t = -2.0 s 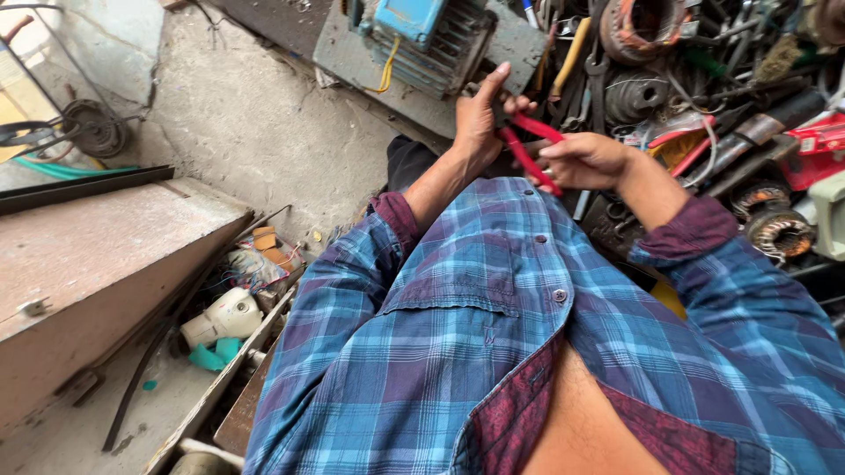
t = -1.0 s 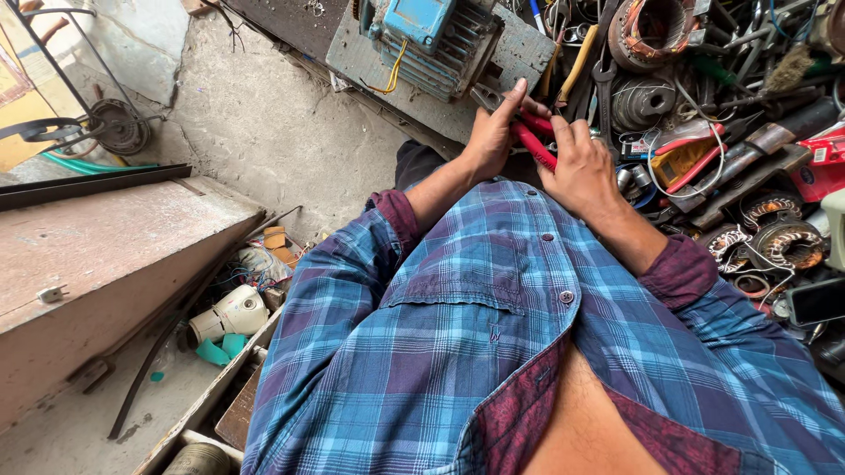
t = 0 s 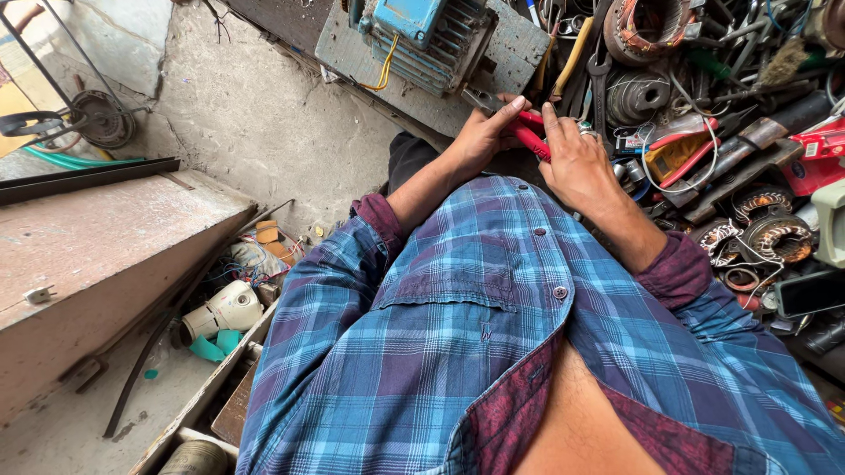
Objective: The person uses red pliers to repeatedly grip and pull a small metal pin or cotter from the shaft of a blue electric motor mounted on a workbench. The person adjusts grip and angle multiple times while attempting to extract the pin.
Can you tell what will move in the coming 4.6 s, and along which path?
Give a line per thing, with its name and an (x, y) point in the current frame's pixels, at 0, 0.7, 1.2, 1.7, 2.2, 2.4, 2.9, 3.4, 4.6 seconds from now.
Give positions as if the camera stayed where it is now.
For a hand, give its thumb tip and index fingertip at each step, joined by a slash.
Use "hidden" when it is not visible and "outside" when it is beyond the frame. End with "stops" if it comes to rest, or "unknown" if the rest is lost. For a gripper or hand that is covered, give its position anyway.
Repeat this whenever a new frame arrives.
red-handled pliers: (518, 123) (516, 125) (514, 133) (520, 140) (515, 135) (514, 132) (508, 136) (515, 140) (523, 145)
left hand: (516, 101)/(527, 108) (517, 99)/(521, 102) (500, 69)/(493, 97) (500, 73)/(490, 108) (494, 79)/(507, 94) (496, 85)/(504, 100) (486, 78)/(484, 110) (476, 71)/(477, 104) (491, 69)/(494, 114)
right hand: (542, 167)/(550, 103) (536, 164)/(549, 118) (541, 153)/(539, 130) (558, 144)/(524, 160) (539, 162)/(539, 133) (539, 166)/(543, 131) (526, 168)/(542, 138) (551, 125)/(531, 149) (565, 146)/(514, 167)

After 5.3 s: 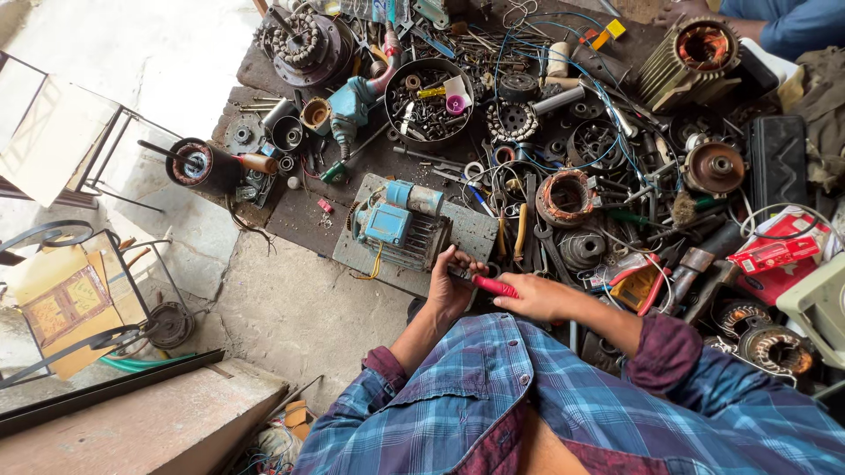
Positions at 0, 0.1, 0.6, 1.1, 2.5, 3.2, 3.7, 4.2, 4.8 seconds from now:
red-handled pliers: (482, 281) (481, 283) (482, 283) (479, 278) (483, 280) (472, 269) (483, 269) (479, 262) (479, 258)
left hand: (450, 247)/(461, 262) (450, 247)/(462, 262) (447, 244)/(469, 257) (457, 252)/(472, 261) (460, 241)/(466, 266) (463, 246)/(480, 249) (468, 253)/(483, 258) (465, 246)/(478, 256) (467, 245)/(479, 241)
right hand: (496, 303)/(503, 292) (495, 304)/(502, 290) (489, 307)/(494, 292) (487, 301)/(492, 283) (508, 285)/(496, 286) (490, 289)/(486, 284) (499, 293)/(495, 283) (499, 280)/(492, 275) (498, 281)/(505, 262)

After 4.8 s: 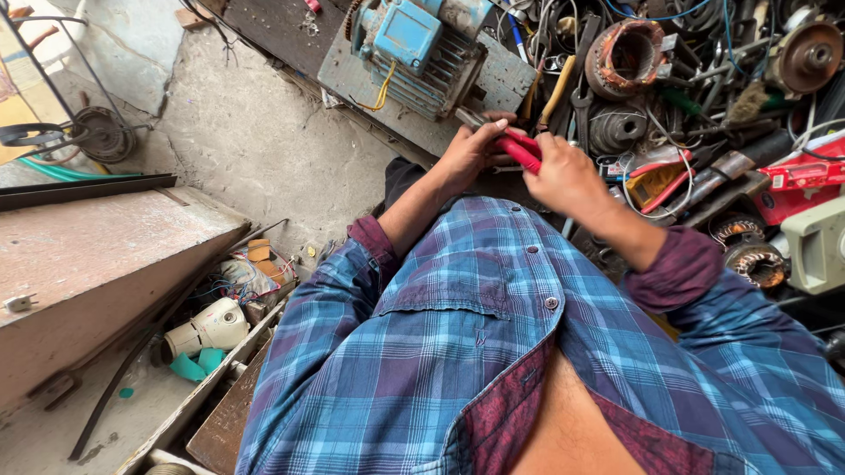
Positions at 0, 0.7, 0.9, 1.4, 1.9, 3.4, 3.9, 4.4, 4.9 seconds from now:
red-handled pliers: (508, 142) (503, 155) (499, 154) (500, 156) (500, 152) (510, 152) (547, 163) (554, 203) (546, 188)
left hand: (500, 123)/(513, 121) (487, 133)/(498, 147) (489, 134)/(498, 154) (488, 138)/(491, 150) (486, 135)/(484, 155) (533, 98)/(525, 61) (468, 44)/outside (503, 79)/(497, 26) (489, 59)/(487, 28)
right hand: (524, 175)/(537, 154) (518, 186)/(511, 185) (522, 178)/(506, 179) (513, 188)/(506, 172) (520, 172)/(507, 183) (514, 180)/(523, 175) (557, 192)/(563, 188) (551, 228)/(556, 233) (551, 217)/(561, 208)

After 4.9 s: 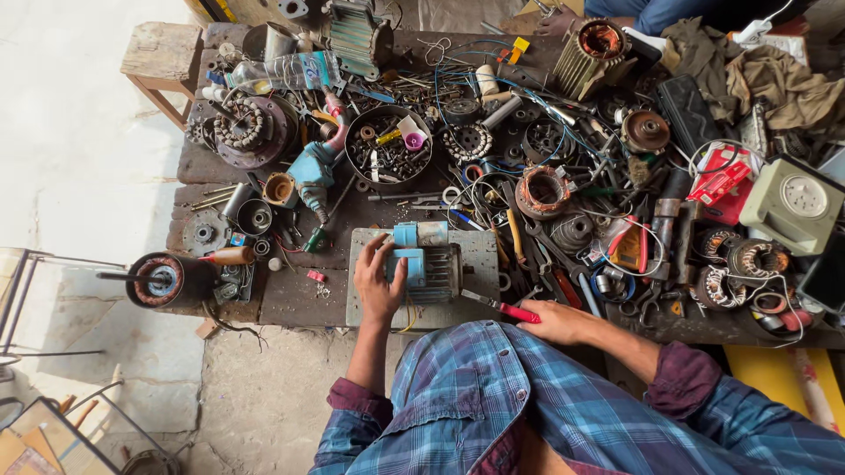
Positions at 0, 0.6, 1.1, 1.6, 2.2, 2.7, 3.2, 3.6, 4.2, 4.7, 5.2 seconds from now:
red-handled pliers: (503, 307) (505, 295) (526, 302) (519, 296) (519, 298) (521, 295) (522, 292) (507, 301) (511, 297) (509, 303) (501, 293)
left hand: (404, 258)/(394, 243) (433, 270)/(421, 255) (523, 312)/(515, 278) (509, 296)/(508, 284) (504, 294)/(503, 286) (523, 295)/(514, 279) (516, 296)/(513, 278) (499, 297)/(497, 286) (514, 301)/(503, 281) (504, 298)/(500, 287) (486, 291)/(483, 282)
right hand: (519, 327)/(524, 316) (528, 312)/(531, 292) (545, 297)/(539, 270) (522, 320)/(529, 281) (527, 315)/(530, 320) (539, 303)/(530, 273) (531, 309)/(531, 276) (530, 308)/(522, 318) (524, 304)/(522, 277) (521, 304)/(521, 307) (512, 306)/(511, 298)

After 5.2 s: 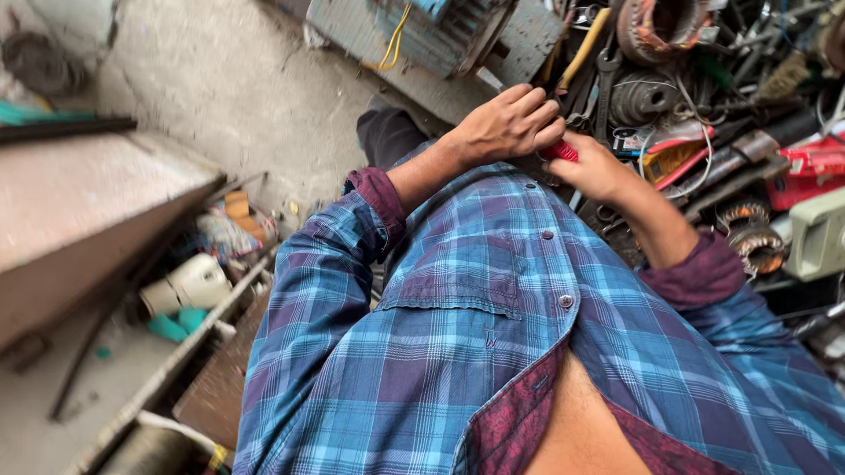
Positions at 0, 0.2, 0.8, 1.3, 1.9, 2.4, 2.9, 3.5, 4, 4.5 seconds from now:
red-handled pliers: (552, 144) (547, 128) (544, 136) (548, 130) (553, 126) (548, 122) (559, 120) (550, 131) (549, 124) (548, 121)
left hand: (545, 131)/(552, 118) (547, 111)/(552, 90) (551, 120)/(559, 99) (545, 124)/(562, 100) (553, 119)/(560, 97) (550, 114)/(544, 99) (562, 119)/(565, 93) (551, 123)/(560, 105) (553, 115)/(559, 85) (551, 113)/(554, 93)
right hand: (547, 165)/(550, 154) (551, 143)/(573, 104) (570, 129)/(546, 140) (554, 167)/(537, 146) (551, 156)/(584, 108) (566, 122)/(540, 146) (558, 143)/(589, 108) (569, 123)/(545, 136) (545, 147)/(578, 120) (573, 106)/(548, 128)

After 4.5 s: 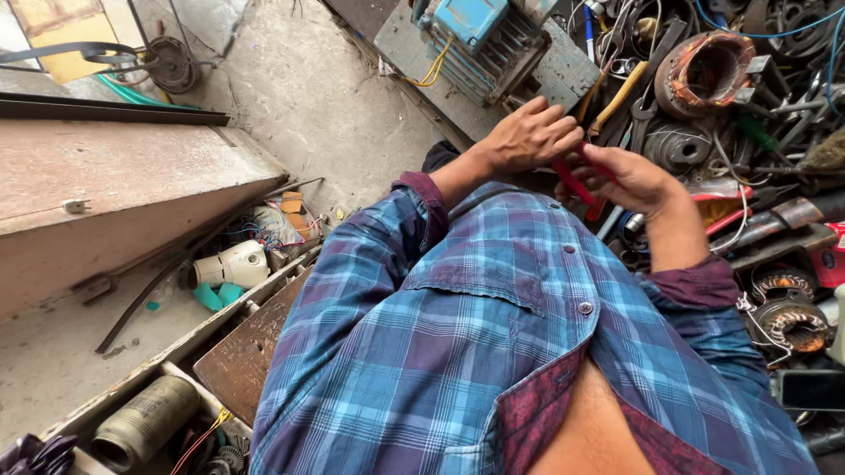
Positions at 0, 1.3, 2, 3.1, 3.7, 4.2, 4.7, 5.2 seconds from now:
red-handled pliers: (568, 157) (553, 145) (559, 157) (565, 140) (564, 120) (566, 127) (559, 121) (558, 127)
left hand: (571, 149)/(576, 131) (555, 112)/(558, 124) (545, 125)/(558, 135) (525, 98)/(530, 106) (544, 102)/(541, 112) (569, 110)/(561, 119) (559, 105)/(563, 113) (561, 109)/(566, 104)
right hand: (593, 147)/(568, 165) (583, 178)/(594, 166) (588, 203)/(573, 183) (592, 190)/(579, 162) (589, 164)/(573, 146) (583, 178)/(608, 122) (609, 129)/(572, 150) (571, 162)/(571, 165)

